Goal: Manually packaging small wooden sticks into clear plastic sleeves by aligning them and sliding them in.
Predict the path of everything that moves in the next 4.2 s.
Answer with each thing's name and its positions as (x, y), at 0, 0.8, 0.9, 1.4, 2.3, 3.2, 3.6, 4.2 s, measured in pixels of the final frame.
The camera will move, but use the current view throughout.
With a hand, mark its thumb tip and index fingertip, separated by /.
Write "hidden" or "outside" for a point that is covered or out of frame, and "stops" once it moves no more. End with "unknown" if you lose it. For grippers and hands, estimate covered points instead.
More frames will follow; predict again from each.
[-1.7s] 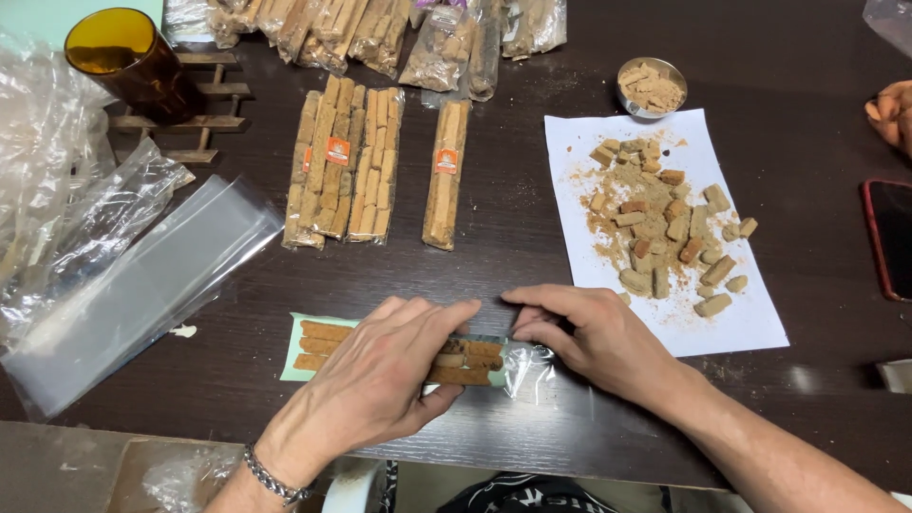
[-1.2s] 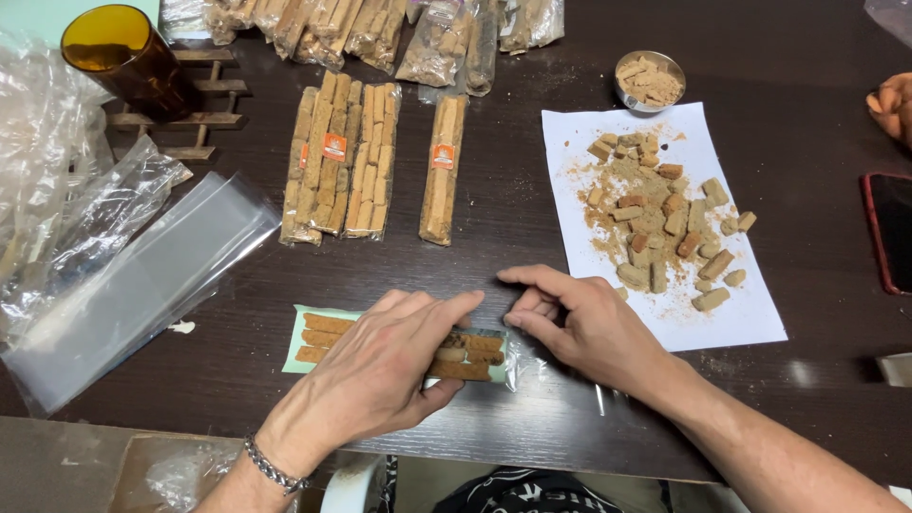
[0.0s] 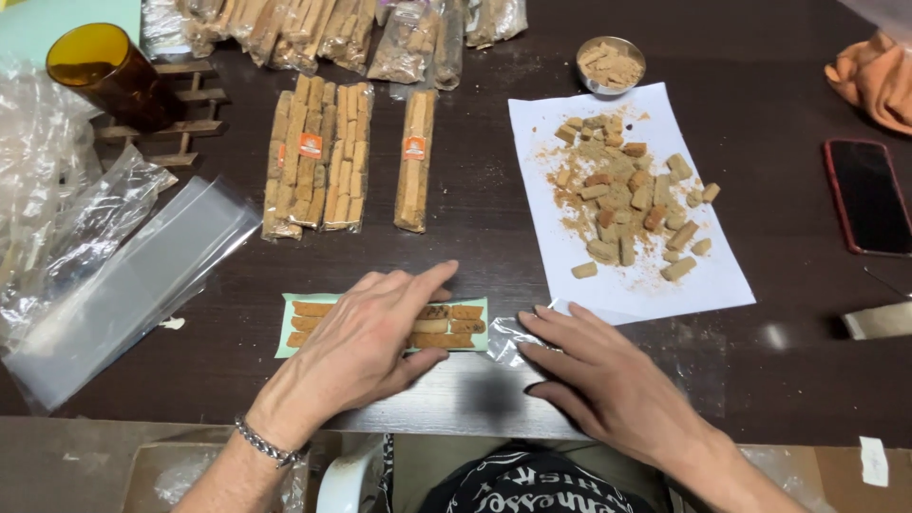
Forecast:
wooden sticks on green paper strip: (385, 326) (397, 324) (398, 324) (398, 322) (404, 323) stops
clear plastic sleeve: (598, 349) (592, 354) (594, 358) (591, 354) (610, 342) (615, 340) (636, 436) (625, 417)
left hand: (443, 356)/(454, 267) (456, 363)/(472, 270) (457, 365)/(472, 272) (455, 362)/(475, 272) (472, 372)/(473, 288) (496, 407)/(472, 343) (574, 414)/(582, 418) (588, 416)/(548, 374)
right hand: (533, 395)/(517, 342) (540, 332)/(525, 282) (515, 307)/(498, 258) (502, 296)/(482, 252) (520, 292)/(512, 243) (559, 338)/(587, 332) (598, 428)/(595, 371) (641, 430)/(625, 361)

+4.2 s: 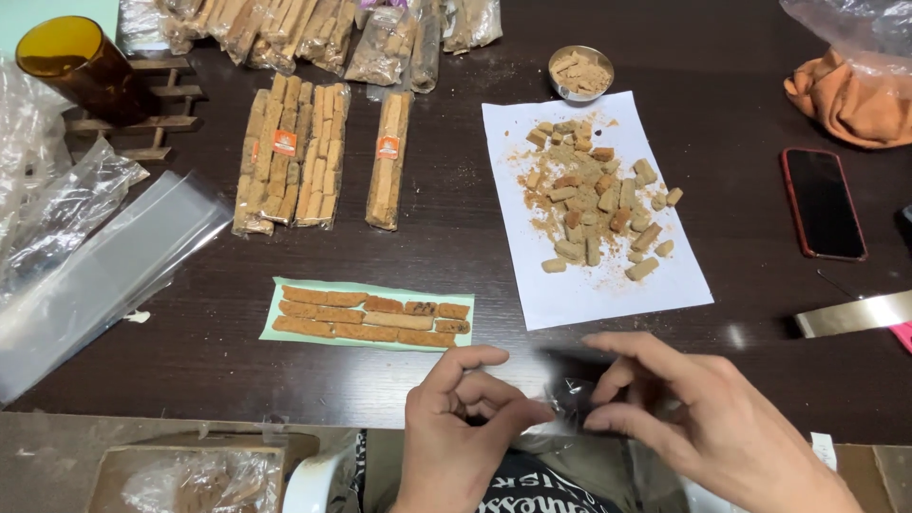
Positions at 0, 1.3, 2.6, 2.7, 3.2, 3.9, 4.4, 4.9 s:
wooden sticks on green paper strip: (370, 315) (370, 315) (370, 315) (370, 315) (370, 315) (369, 316) (358, 315) (349, 307)
clear plastic sleeve: (584, 406) (569, 432) (558, 358) (559, 358) (570, 354) (569, 340) (557, 341) (546, 336)
left hand: (547, 404)/(510, 364) (507, 416)/(522, 421) (514, 349)/(523, 356) (519, 350)/(528, 345) (493, 349)/(500, 337) (398, 355)/(418, 264) (387, 349)/(412, 268) (389, 338)/(401, 255)
right hand: (597, 417)/(584, 350) (582, 458)/(595, 450) (566, 344)/(559, 307) (550, 325)/(520, 298) (536, 328)/(517, 293) (549, 321)/(522, 273) (538, 311)/(515, 279) (535, 306)/(497, 272)

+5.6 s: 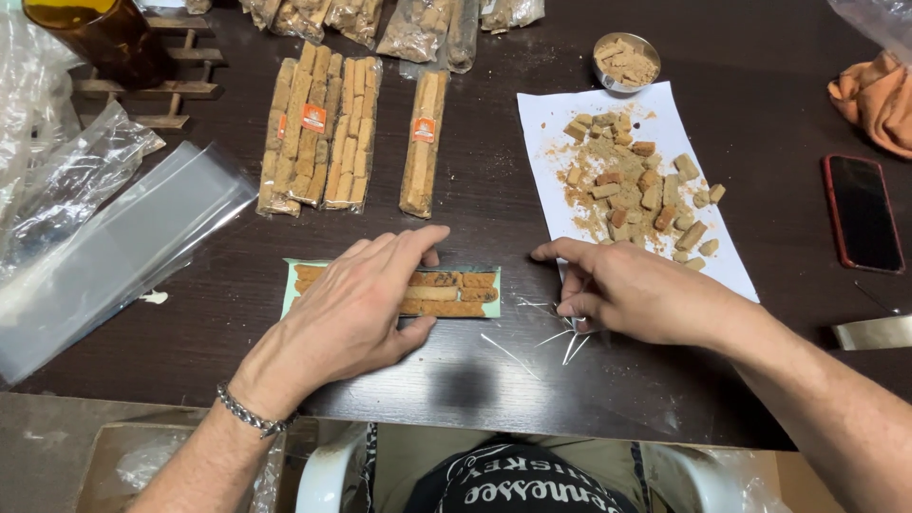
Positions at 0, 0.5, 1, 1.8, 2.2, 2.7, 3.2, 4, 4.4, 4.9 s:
clear plastic sleeve: (587, 331) (586, 335) (585, 339) (586, 338) (586, 339) (592, 352) (594, 354) (595, 357) stops
left hand: (428, 321)/(445, 236) (424, 338)/(450, 241) (424, 342)/(450, 245) (427, 342)/(454, 253) (424, 340)/(452, 252) (427, 344)/(453, 257) stops
right hand: (566, 307)/(532, 262) (555, 301)/(528, 258) (542, 299)/(519, 257) (501, 291)/(486, 289) (498, 287)/(500, 297) (491, 285)/(490, 290) (511, 288)/(494, 296) (514, 283)/(506, 295) (514, 293)/(502, 306) (510, 294)/(514, 309)

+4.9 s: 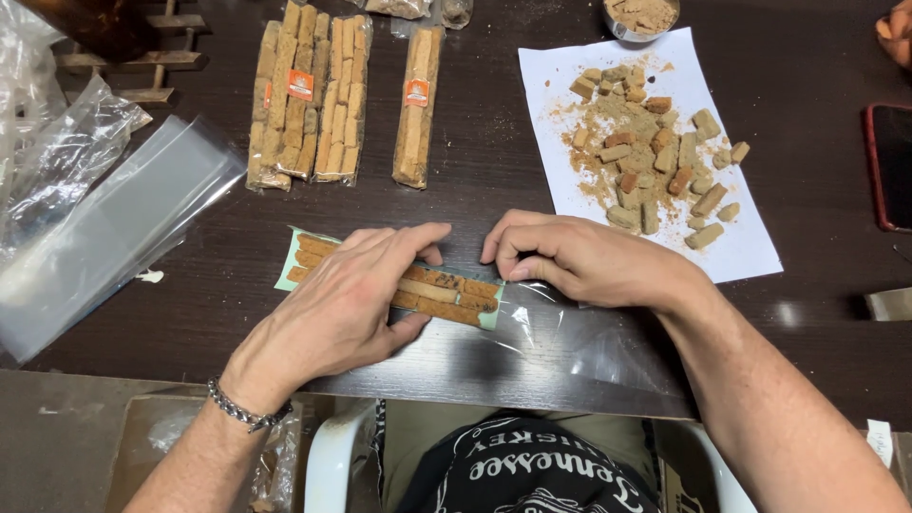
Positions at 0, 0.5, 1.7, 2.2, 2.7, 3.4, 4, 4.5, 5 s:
wooden sticks on green paper strip: (390, 281) (394, 284) (450, 297) (455, 300) (498, 329) (555, 337) (568, 334) (575, 336) (587, 337)
clear plastic sleeve: (598, 339) (598, 341) (597, 336) (584, 317) (611, 341) (665, 340) (681, 333) (694, 333) (707, 326)
left hand: (419, 324)/(446, 236) (421, 329)/(447, 236) (467, 353)/(481, 235) (371, 325)/(389, 218) (424, 355)/(443, 255) (486, 363)/(508, 268) (490, 362)/(507, 268) (502, 362)/(517, 269) (511, 361)/(526, 267)
right hand: (506, 269)/(511, 284) (503, 265)/(511, 280) (504, 260)/(494, 267) (595, 367)/(598, 285) (566, 381)/(580, 291) (585, 383)/(587, 290) (608, 285)/(571, 250) (601, 288)/(564, 250) (608, 283)/(585, 258)

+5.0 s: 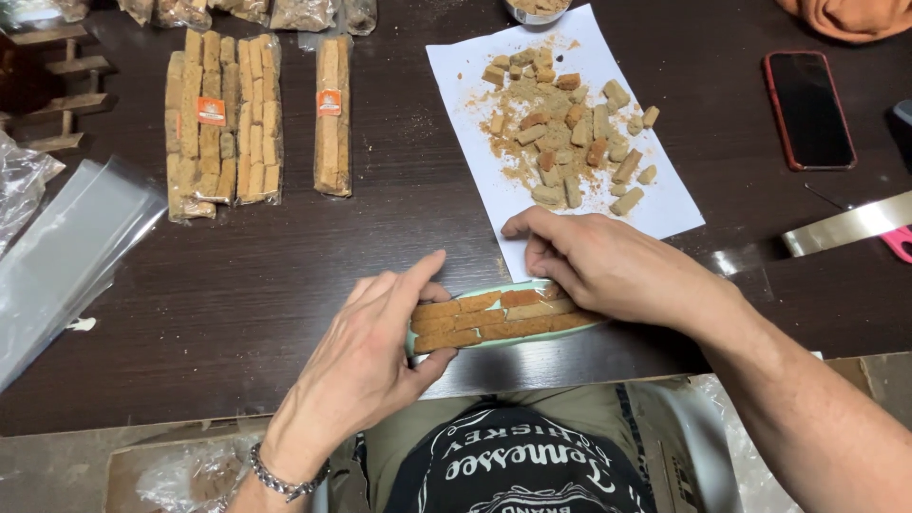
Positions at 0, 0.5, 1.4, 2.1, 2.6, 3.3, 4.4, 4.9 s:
wooden sticks on green paper strip: (509, 316) (499, 324) (282, 344) (387, 269) (447, 255) stops
clear plastic sleeve: (627, 288) (618, 290) (396, 255) (397, 154) (406, 149) (404, 142) (403, 149) (419, 165)
left hand: (448, 352)/(443, 258) (450, 367)/(438, 270) (264, 396)/(194, 308) (419, 348)/(334, 291) (399, 287)/(384, 247) (390, 238)/(396, 258) (404, 237)/(397, 260) (422, 263)/(410, 266)
right hand: (530, 261)/(509, 240) (510, 268)/(491, 254) (306, 280)/(292, 284) (430, 266)/(418, 208) (498, 377)/(501, 284) (499, 343)/(491, 278) (465, 217)/(477, 215) (476, 244)/(502, 253)

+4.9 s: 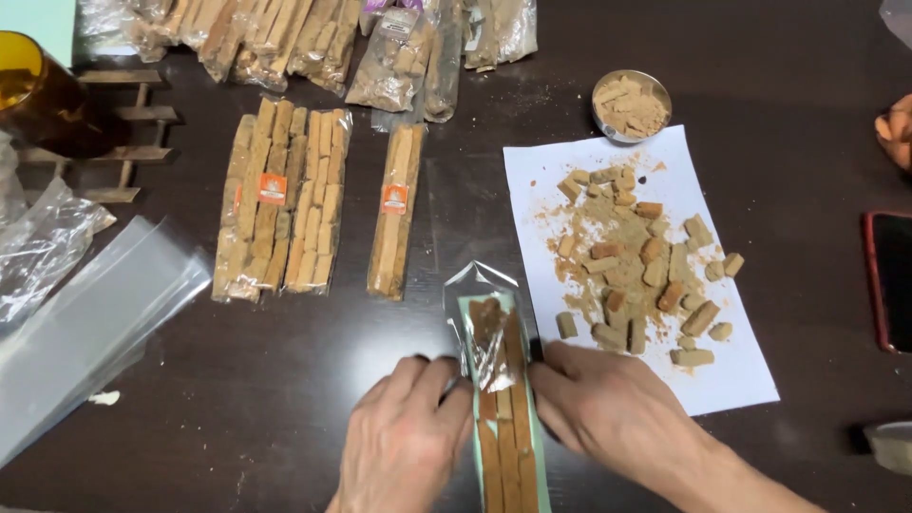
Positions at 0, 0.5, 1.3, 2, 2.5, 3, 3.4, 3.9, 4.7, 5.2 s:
wooden sticks on green paper strip: (502, 410) (502, 412) hidden hidden (489, 349) (474, 345) (471, 347) (471, 347) (472, 350) (481, 344)
clear plastic sleeve: (484, 292) (495, 326) hidden hidden (489, 350) (473, 345) (470, 346) (468, 350) (468, 351) (476, 346)
left hand: (470, 397)/(456, 398) (471, 435)/(465, 440) unknown
right hand: (531, 384)/(557, 400) (541, 465)/(551, 460) unknown

